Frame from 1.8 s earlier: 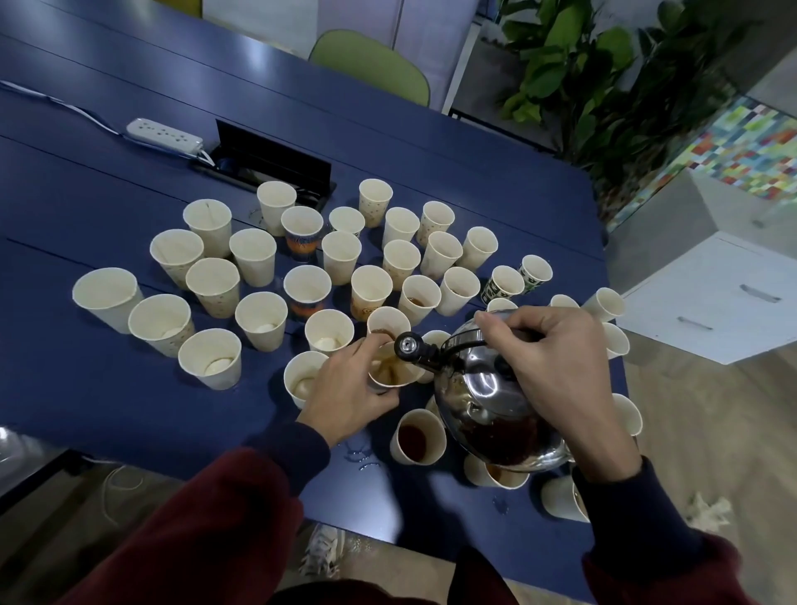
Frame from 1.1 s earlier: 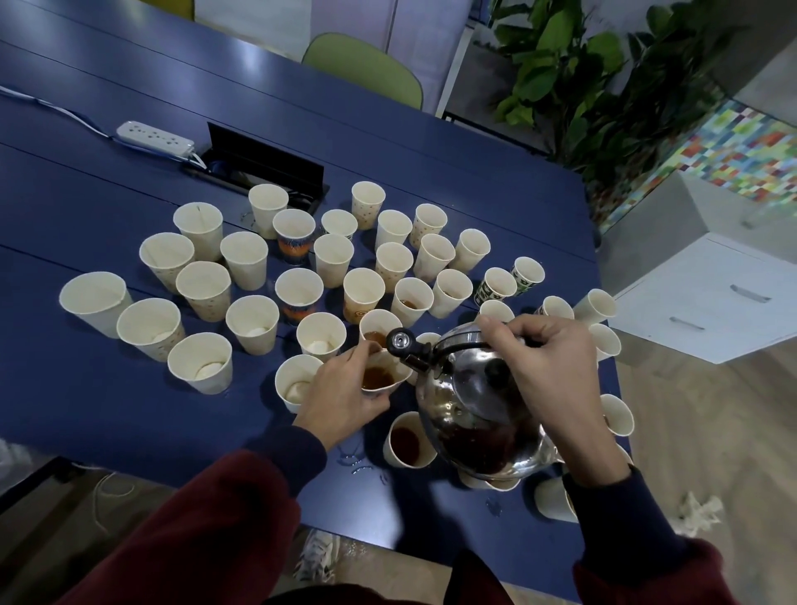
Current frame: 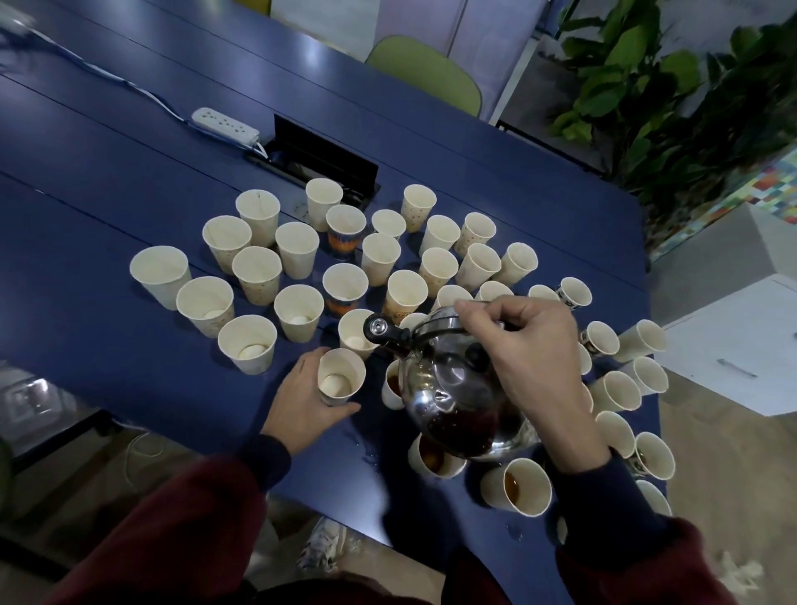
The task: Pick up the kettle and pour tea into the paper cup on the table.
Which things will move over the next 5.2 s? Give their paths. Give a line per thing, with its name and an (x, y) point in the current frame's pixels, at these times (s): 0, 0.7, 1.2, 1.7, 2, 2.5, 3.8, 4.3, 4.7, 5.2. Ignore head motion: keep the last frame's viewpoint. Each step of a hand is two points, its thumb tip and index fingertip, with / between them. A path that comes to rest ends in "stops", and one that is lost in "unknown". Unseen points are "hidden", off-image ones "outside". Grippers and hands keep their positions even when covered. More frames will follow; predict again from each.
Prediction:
steel kettle: (463, 392) (414, 399) (399, 402) (383, 398) (407, 378) (435, 342) (444, 330) (465, 318) (488, 313) (489, 290)
white paper cup: (340, 375) (324, 368) (325, 368) (338, 377) (332, 375) (337, 382) stops
white paper cup: (357, 332) (357, 332) (357, 332) (357, 332) (357, 332) (365, 333) (368, 319) (366, 334) (365, 337) (364, 341)
left hand: (359, 407)/(332, 352) (335, 393)/(329, 347) (330, 392)/(328, 348) (336, 400)/(338, 364) (349, 384)/(328, 342) (367, 358)/(355, 309) (373, 334)/(359, 294) (365, 352)/(362, 311) (400, 307)/(397, 276) (412, 301)/(415, 269)
right hand: (460, 298)/(476, 344) (405, 306)/(417, 343) (400, 304)/(412, 345) (429, 303)/(430, 351) (449, 276)/(454, 327) (446, 250)/(455, 290) (441, 238)/(453, 274) (497, 226)/(503, 270) (509, 223)/(513, 262) (490, 214)/(493, 234)

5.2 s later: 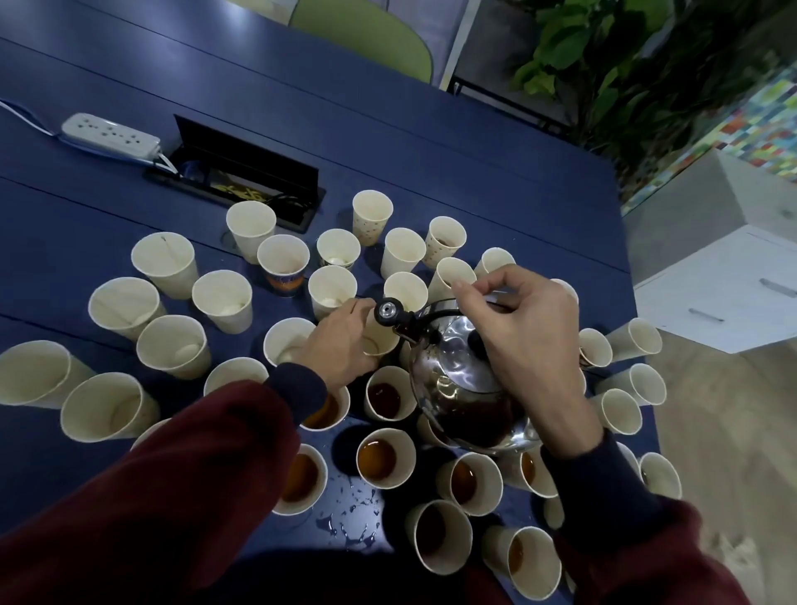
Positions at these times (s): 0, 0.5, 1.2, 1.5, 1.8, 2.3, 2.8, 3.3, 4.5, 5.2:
steel kettle: (473, 380) (475, 374) (475, 364) (498, 335) (508, 317) (503, 313) (509, 314) (505, 311) (510, 246) (505, 245)
left hand: (378, 353)/(377, 311) (377, 354)/(373, 303) (376, 358)/(367, 314) (397, 342)/(384, 291) (391, 317)/(399, 272) (416, 313)/(405, 272) (414, 309)/(404, 270) (415, 309)/(403, 271) (415, 262)/(398, 234) (413, 262)/(398, 234)
right hand: (463, 276)/(470, 298) (459, 266)/(471, 289) (496, 248)/(500, 283) (527, 218)/(521, 255) (523, 218)/(524, 242) (490, 224)/(499, 244) (490, 223)/(501, 241) (506, 221)/(514, 241) (501, 155)/(509, 171) (484, 157)/(492, 169)

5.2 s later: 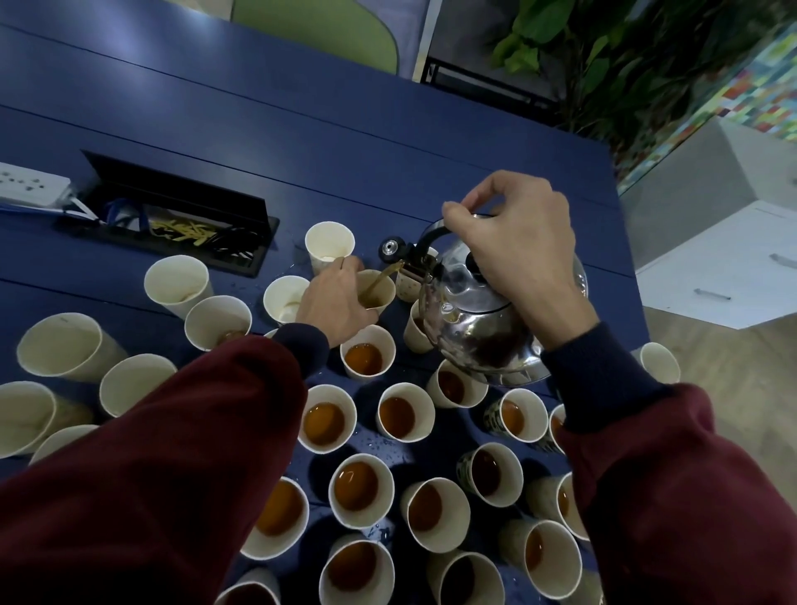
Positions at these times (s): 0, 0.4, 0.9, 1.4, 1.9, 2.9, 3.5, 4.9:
steel kettle: (486, 309) (472, 311) (435, 269) (396, 238) (390, 234) (373, 234) (351, 307) (350, 311)
white paper cup: (375, 291) (371, 291) (351, 292) stops
speckled paper cup: (329, 244) (329, 244) (331, 249) (340, 246) (332, 241) (314, 247) (306, 252) (306, 252)
left hand: (381, 309)/(362, 276) (380, 311)/(357, 278) (317, 273)/(295, 243) (340, 265)/(321, 229) (334, 260)/(314, 223) (331, 270)/(293, 239) (304, 325)/(277, 283) (309, 322)/(288, 274)
right hand: (449, 197)/(461, 210) (460, 188)/(469, 210) (426, 121)/(434, 162) (365, 126)/(386, 159) (350, 125)/(375, 154) (362, 112)/(385, 156) (319, 177)/(348, 220) (319, 179)/(344, 223)

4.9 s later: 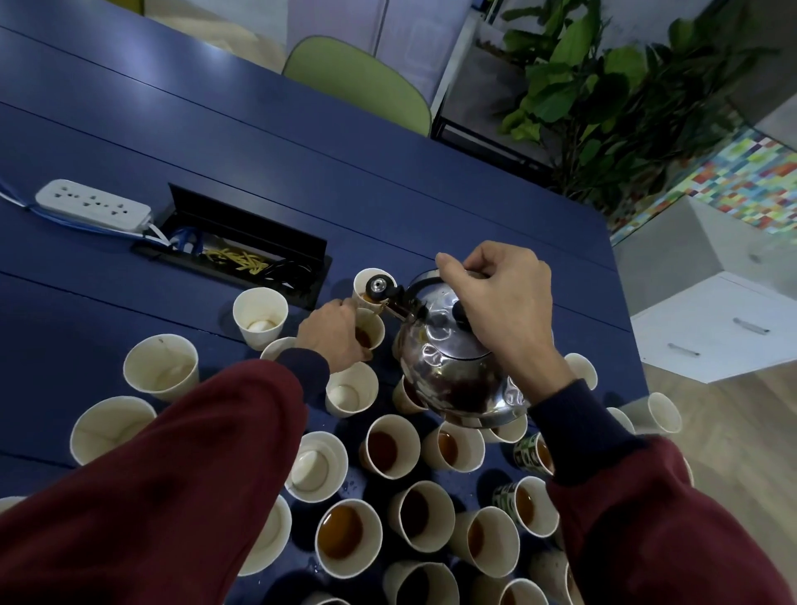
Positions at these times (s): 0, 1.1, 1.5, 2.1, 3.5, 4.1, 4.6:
steel kettle: (461, 354) (462, 437) (458, 431) (463, 427) (447, 565) (442, 588) (450, 585)
left hand: (373, 356)/(354, 310) (370, 415)/(353, 362) (363, 406)/(345, 367) (360, 405)/(345, 362) (331, 501)/(318, 431) (328, 491)/(319, 431) (330, 492)/(319, 426)
right hand: (445, 247)/(460, 283) (450, 324)/(463, 358) (419, 323)/(441, 350) (423, 323)/(445, 354) (432, 418)/(450, 460) (395, 446)/(417, 476) (400, 440)/(420, 466)

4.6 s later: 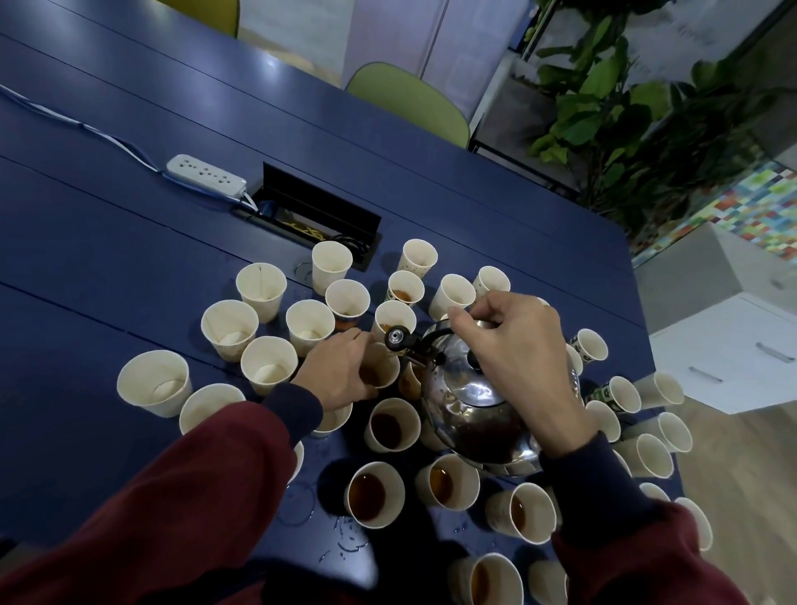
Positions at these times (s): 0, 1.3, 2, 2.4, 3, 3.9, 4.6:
steel kettle: (483, 403) (428, 499) (405, 487) (393, 485) (352, 539) (383, 554) (321, 570)
white paper cup: (333, 418) (333, 401) (330, 404) (327, 407) (322, 403) stops
white paper cup: (295, 460) (295, 460) (295, 460) (295, 460) (285, 454) (298, 460) (273, 468)
left hand: (381, 388)/(375, 342) (338, 432)/(323, 396) (332, 433)/(321, 386) (318, 440)/(310, 390) (290, 490)/(288, 417) (309, 502)/(303, 397) (263, 458)/(254, 426)
right hand: (454, 304)/(466, 326) (414, 366)/(421, 406) (396, 363)/(402, 397) (419, 367)/(421, 413) (336, 403)/(348, 441) (346, 422)/(361, 453) (382, 425)/(359, 486)

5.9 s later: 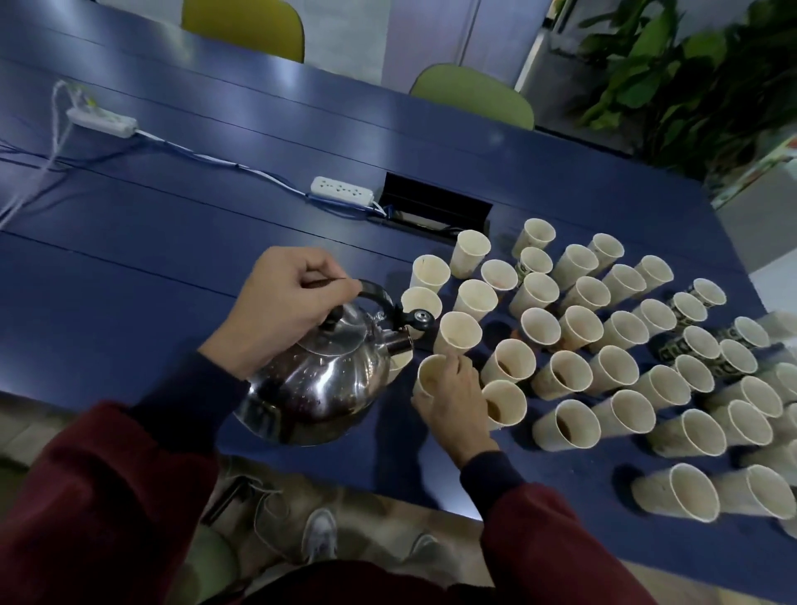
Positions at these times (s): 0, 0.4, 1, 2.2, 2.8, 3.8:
steel kettle: (316, 372) (326, 368) (347, 365) (357, 359) (357, 372) (290, 338)
white paper cup: (432, 375) (422, 378) (440, 390) (445, 392) (444, 381) (453, 374)
white paper cup: (398, 359) hidden hidden hidden hidden (384, 352)
left hand: (360, 281)/(350, 296) (402, 307)/(388, 309) (447, 323)/(431, 322) (464, 334)/(454, 333) (436, 305)/(421, 308) (376, 283)/(364, 283)
right hand: (416, 397)/(446, 347) (407, 389)/(431, 342) (417, 392)/(440, 359) (415, 393)/(442, 361) (414, 389)/(440, 353) (363, 370)/(384, 338)

